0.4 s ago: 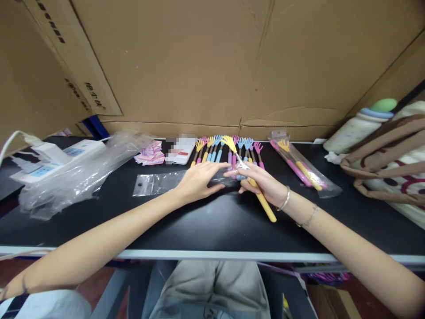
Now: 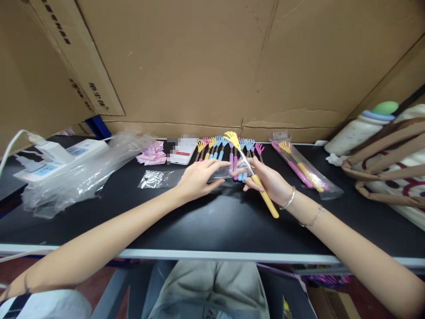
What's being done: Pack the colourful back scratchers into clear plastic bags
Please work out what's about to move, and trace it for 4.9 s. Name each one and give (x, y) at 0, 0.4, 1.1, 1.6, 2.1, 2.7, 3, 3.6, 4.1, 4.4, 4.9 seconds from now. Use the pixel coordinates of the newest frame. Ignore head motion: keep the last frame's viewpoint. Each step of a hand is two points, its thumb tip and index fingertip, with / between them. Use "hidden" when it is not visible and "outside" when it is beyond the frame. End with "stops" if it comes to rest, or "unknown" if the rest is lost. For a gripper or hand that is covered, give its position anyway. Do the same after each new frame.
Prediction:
yellow back scratcher: (252, 174) (275, 151) (271, 168) (270, 173) (257, 176) (252, 180) (250, 179) (244, 175) (239, 177) (236, 180) (242, 173)
clear plastic bag: (183, 176) (181, 176) (180, 177) (182, 178) (183, 178) (183, 179) (184, 177) (183, 177) (186, 177) (186, 179) (190, 171)
left hand: (224, 179)/(230, 165) (222, 178)/(228, 164) (222, 183)/(229, 163) (222, 183)/(231, 165) (224, 184)/(233, 168) (222, 182)/(232, 172) (222, 179)/(228, 175) (217, 181)/(226, 170) (219, 185)/(231, 174) (225, 189)/(236, 178) (215, 179)/(222, 164)
right hand: (249, 157)/(240, 165) (269, 152)/(268, 152) (265, 174)/(263, 171) (257, 178)/(258, 176) (250, 180)/(249, 179) (240, 183)/(239, 180) (248, 183)/(243, 176) (246, 179)/(245, 177) (243, 180)/(240, 177) (238, 185)/(235, 181) (244, 177)/(245, 172)

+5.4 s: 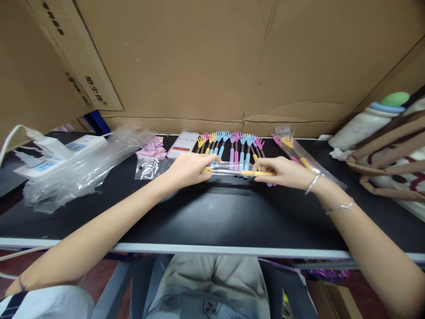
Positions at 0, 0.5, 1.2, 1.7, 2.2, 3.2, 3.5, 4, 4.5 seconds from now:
yellow back scratcher: (239, 173) (222, 174) (215, 172) (215, 172) (205, 172) (202, 174) (199, 174) (231, 158) (237, 158)
clear plastic bag: (191, 170) (194, 174) (194, 171) (196, 172) (197, 171) (199, 173) (197, 174) (228, 158) (233, 156)
left hand: (208, 170)/(216, 163) (217, 176)/(223, 167) (212, 173)/(219, 164) (216, 175)/(221, 163) (211, 173)/(219, 164) (214, 174)/(222, 166) (222, 178)/(224, 164) (216, 156)/(216, 155) (209, 158)/(209, 169)
right hand: (254, 180)/(256, 176) (241, 178)/(241, 174) (254, 178)/(248, 172) (259, 170)/(246, 171) (250, 172)/(245, 170) (246, 176)/(230, 174) (243, 169)/(231, 169) (271, 137)/(266, 146) (280, 138)/(275, 143)

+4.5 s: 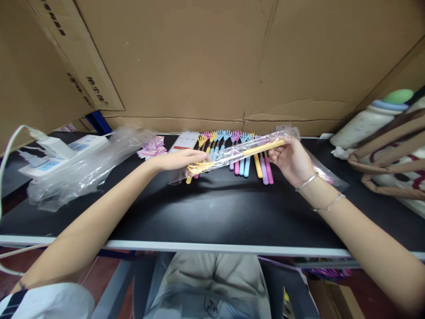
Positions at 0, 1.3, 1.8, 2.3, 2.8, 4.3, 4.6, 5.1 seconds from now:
yellow back scratcher: (237, 157) (236, 154) (252, 142) (258, 133) (224, 157) (223, 162) stops
clear plastic bag: (234, 155) (233, 153) (247, 139) (255, 132) (222, 157) stops
left hand: (209, 157)/(209, 168) (212, 162)/(206, 164) (205, 145)/(202, 145) (201, 147)/(205, 141) (225, 182)/(222, 167) (219, 184)/(218, 188) (219, 185)/(217, 187) (226, 186)/(221, 184)
right hand: (281, 137)/(275, 142) (278, 132)/(266, 143) (301, 123)/(289, 132) (284, 138)/(270, 133) (232, 182)/(227, 174) (232, 186)/(235, 188) (230, 186)/(234, 186) (230, 185)/(232, 185)

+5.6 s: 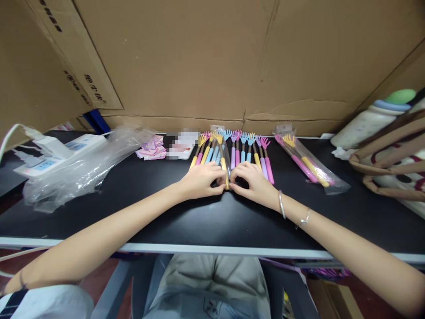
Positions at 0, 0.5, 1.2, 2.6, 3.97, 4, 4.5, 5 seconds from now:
yellow back scratcher: (223, 161) (224, 161) (223, 162) (223, 161) (232, 161) (232, 161) (232, 164) (233, 165)
clear plastic bag: (222, 159) (223, 159) (223, 160) (223, 161) (234, 159) (234, 159) (236, 162) (235, 162)
left hand: (224, 186)/(219, 186) (219, 184)/(221, 185) (219, 189)/(220, 190) (224, 173)/(220, 172) (231, 180)/(241, 181) (232, 181)/(241, 180) (232, 181)/(232, 178) (233, 184)/(230, 183)
right hand: (230, 184)/(233, 185) (231, 185)/(232, 184) (235, 189)/(232, 191) (232, 187)/(231, 182) (238, 168)/(228, 162) (238, 169)/(228, 162) (234, 181)/(231, 171) (235, 184)/(228, 171)

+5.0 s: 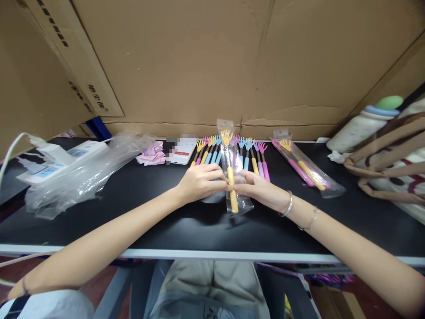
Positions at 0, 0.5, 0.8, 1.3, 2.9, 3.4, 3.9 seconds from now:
yellow back scratcher: (230, 170) (231, 171) (231, 171) (232, 174) (268, 144) (326, 138) (331, 153)
clear plastic bag: (232, 167) (230, 168) (230, 168) (231, 172) (267, 143) (322, 136) (328, 150)
left hand: (230, 188)/(227, 188) (231, 191)/(230, 189) (231, 189)/(230, 189) (231, 189)/(230, 189) (218, 178)/(224, 181) stops
right hand: (232, 189)/(225, 176) (231, 184)/(223, 174) (232, 180)/(223, 176) (231, 182)/(227, 174) (266, 152)/(261, 145) (329, 141)/(319, 131) (331, 155)/(321, 153)

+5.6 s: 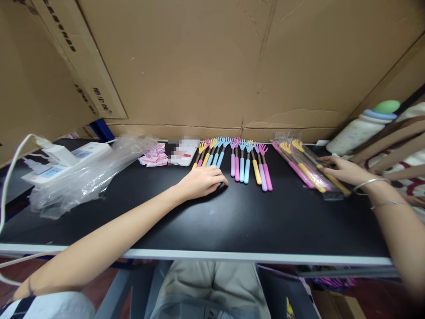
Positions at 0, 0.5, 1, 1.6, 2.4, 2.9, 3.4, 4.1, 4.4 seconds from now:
clear plastic bag: hidden hidden hidden hidden hidden (104, 165) (106, 167) (155, 159) (192, 174)
left hand: (220, 181)/(225, 184) (219, 181)/(226, 184) (220, 181)/(219, 185) (220, 182)/(221, 185) (207, 164)/(211, 166) (152, 147)/(145, 141) (150, 139)/(149, 137) (189, 134)/(194, 133) (222, 173)/(226, 172)
right hand: (319, 167)/(319, 159) (298, 156)/(295, 151) (226, 188)/(225, 191) (227, 191)/(224, 195) (228, 192)/(223, 196) (227, 193)/(223, 196) (227, 193)/(223, 196) (224, 193)/(220, 195) (225, 188)/(220, 185)

